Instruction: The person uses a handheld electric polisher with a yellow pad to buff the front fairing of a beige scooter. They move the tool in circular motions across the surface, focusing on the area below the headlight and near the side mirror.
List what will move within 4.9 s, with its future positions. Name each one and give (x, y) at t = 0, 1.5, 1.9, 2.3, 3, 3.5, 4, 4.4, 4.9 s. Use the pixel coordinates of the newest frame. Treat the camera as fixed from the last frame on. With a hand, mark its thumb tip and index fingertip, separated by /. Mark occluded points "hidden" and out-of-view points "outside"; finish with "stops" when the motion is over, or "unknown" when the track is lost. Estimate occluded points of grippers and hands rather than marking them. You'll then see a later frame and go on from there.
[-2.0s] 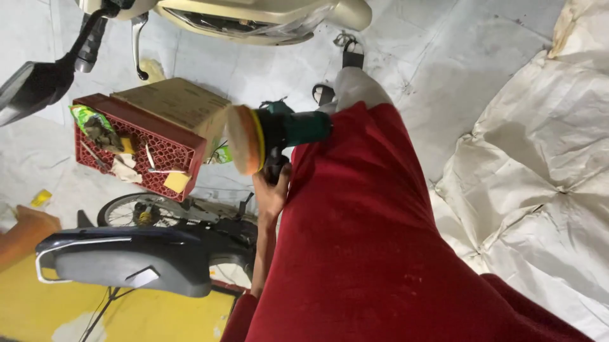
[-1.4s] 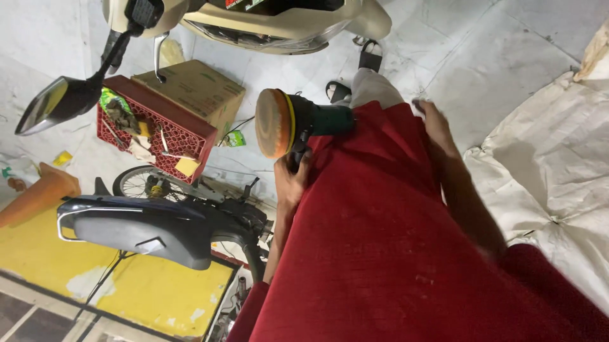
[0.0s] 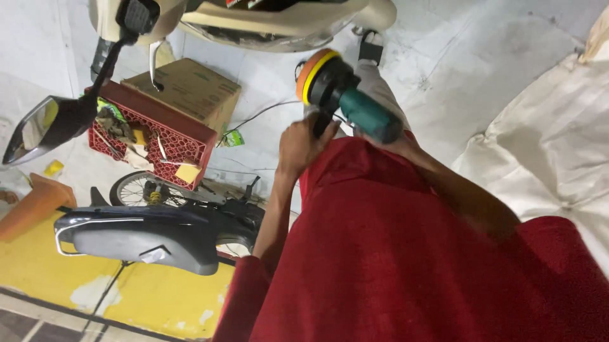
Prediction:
green electric polisher with yellow pad: (346, 97) (292, 78) (271, 79) (249, 81) (240, 85) (253, 93) (256, 90) (248, 89) (221, 90)
left hand: (336, 125)/(320, 127) (271, 105)/(265, 104) (256, 107)/(251, 105) (241, 105)/(236, 105) (245, 102)/(242, 107) (253, 107)/(251, 112) (255, 111)/(253, 108) (249, 108)/(250, 110) (230, 108)/(232, 109)
right hand: (357, 128)/(353, 115) (303, 121)/(310, 115) (292, 114)/(296, 109) (272, 123)/(279, 103) (264, 134)/(270, 114) (277, 136)/(282, 117) (274, 136)/(283, 120) (268, 137)/(277, 116) (250, 134)/(255, 113)

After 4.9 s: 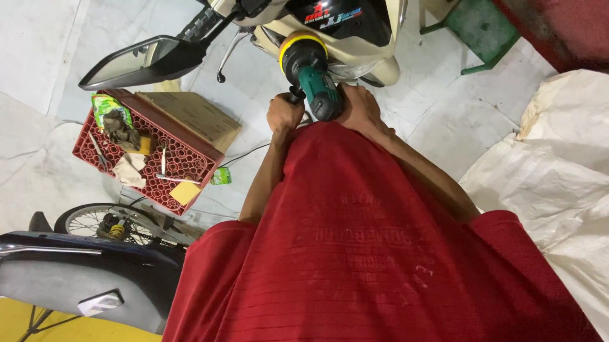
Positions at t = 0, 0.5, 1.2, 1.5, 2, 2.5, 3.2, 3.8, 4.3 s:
green electric polisher with yellow pad: (309, 75) (293, 66) (292, 68) (293, 70) (292, 76) (295, 84) (298, 93) (288, 92) (294, 84)
left hand: (303, 95)/(297, 99) (290, 88)/(285, 92) (290, 88)/(284, 93) (290, 91)/(284, 95) (297, 99)/(290, 105) (298, 102)/(291, 110) (302, 109)/(294, 117) (294, 114)/(289, 121) (292, 107)/(292, 109)
right hand: (329, 110)/(338, 95) (317, 98)/(319, 74) (315, 103)/(317, 77) (314, 105)/(319, 82) (317, 111)/(324, 92) (318, 117)/(325, 97) (321, 120)/(324, 100) (320, 124)/(315, 98) (314, 116)/(314, 91)

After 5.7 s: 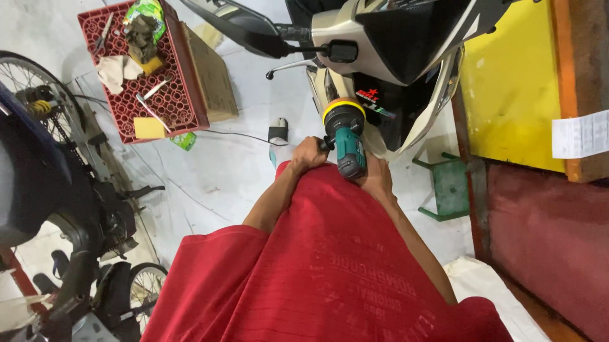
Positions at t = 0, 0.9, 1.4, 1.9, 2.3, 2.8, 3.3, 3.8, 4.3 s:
green electric polisher with yellow pad: (345, 138) (342, 140) (342, 139) (343, 135) (342, 138) (342, 137) (342, 130) (346, 123) (348, 124)
left hand: (329, 147)/(326, 147) (328, 152)/(320, 153) (327, 150)/(318, 153) (326, 149)/(319, 150) (324, 150)/(318, 152) (324, 151)/(319, 152) (324, 141)/(319, 144) (325, 133)/(317, 133) (327, 135)/(320, 138)

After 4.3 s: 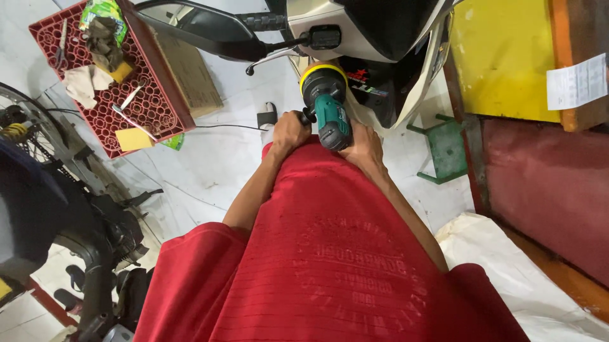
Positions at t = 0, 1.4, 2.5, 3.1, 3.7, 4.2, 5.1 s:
green electric polisher with yellow pad: (327, 105) (327, 134) (315, 117) (331, 128) (323, 133) (326, 132) (324, 122)
left hand: (308, 120)/(302, 123) (310, 148)/(305, 151) (295, 125)/(292, 127) (310, 135)/(305, 138) (304, 145)/(299, 147) (306, 143)/(301, 146) (304, 135)/(302, 135)
right hand: (330, 143)/(343, 124) (336, 168)/(342, 152) (319, 155)/(330, 133) (334, 161)/(342, 149) (333, 167)/(334, 154) (331, 163)/(336, 151) (327, 156)/(335, 141)

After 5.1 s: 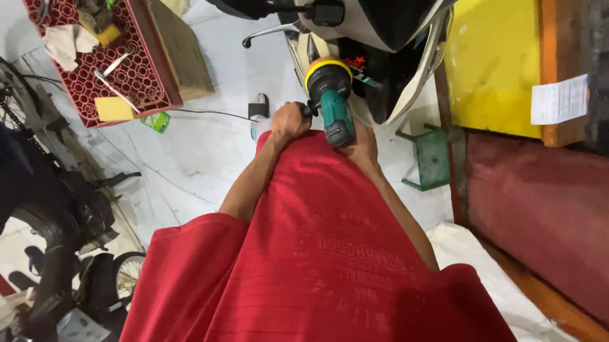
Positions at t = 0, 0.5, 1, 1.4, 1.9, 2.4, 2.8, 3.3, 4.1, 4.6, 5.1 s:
green electric polisher with yellow pad: (332, 101) (327, 93) (335, 97) (337, 105) (334, 108) (327, 107) (327, 98) (329, 87) (341, 91) (344, 99) (339, 103)
left hand: (309, 113)/(306, 113) (307, 108)/(302, 111) (314, 109)/(307, 113) (315, 118)/(305, 121) (313, 121)/(305, 124) (307, 124)/(299, 125) (306, 114)/(300, 114) (309, 99)/(301, 97) (321, 103)/(315, 107) (323, 109)/(315, 107) (320, 117)/(315, 118)
right hand: (333, 135)/(341, 121) (330, 136)/(343, 120) (336, 136)/(346, 121) (339, 140)/(347, 130) (342, 143)/(347, 131) (337, 142)/(340, 131) (333, 133)/(343, 119) (333, 127)/(348, 107) (343, 133)/(359, 116) (345, 134)/(355, 123) (344, 134)/(351, 123)

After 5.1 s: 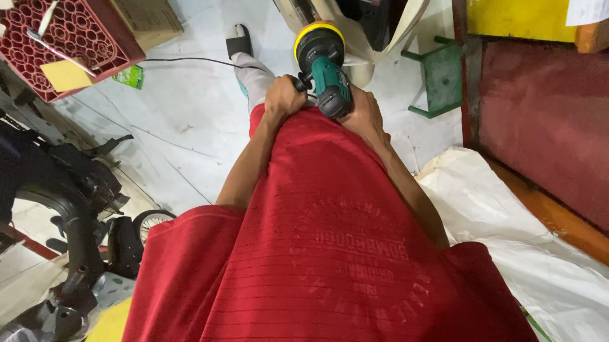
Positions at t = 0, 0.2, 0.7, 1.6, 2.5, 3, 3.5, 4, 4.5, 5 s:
green electric polisher with yellow pad: (324, 68) (319, 70) (310, 64) (308, 58) (318, 91) (313, 111) (310, 105) (310, 98) (317, 109) (319, 122)
left hand: (304, 86)/(299, 87) (301, 88)/(296, 88) (292, 85)/(284, 87) (285, 71)/(279, 71) (301, 103)/(295, 100) (298, 124)/(291, 125) (293, 112)/(284, 112) (292, 113)/(288, 113) (300, 122)/(296, 123) (302, 131)/(297, 132)
right hand: (332, 107)/(339, 92) (329, 108)/(338, 95) (318, 108)/(329, 90) (314, 109)/(333, 81) (320, 132)/(328, 111) (324, 156)/(333, 132) (320, 159)/(326, 122) (321, 156)/(331, 121) (322, 158)/(334, 134) (323, 165)/(332, 145)

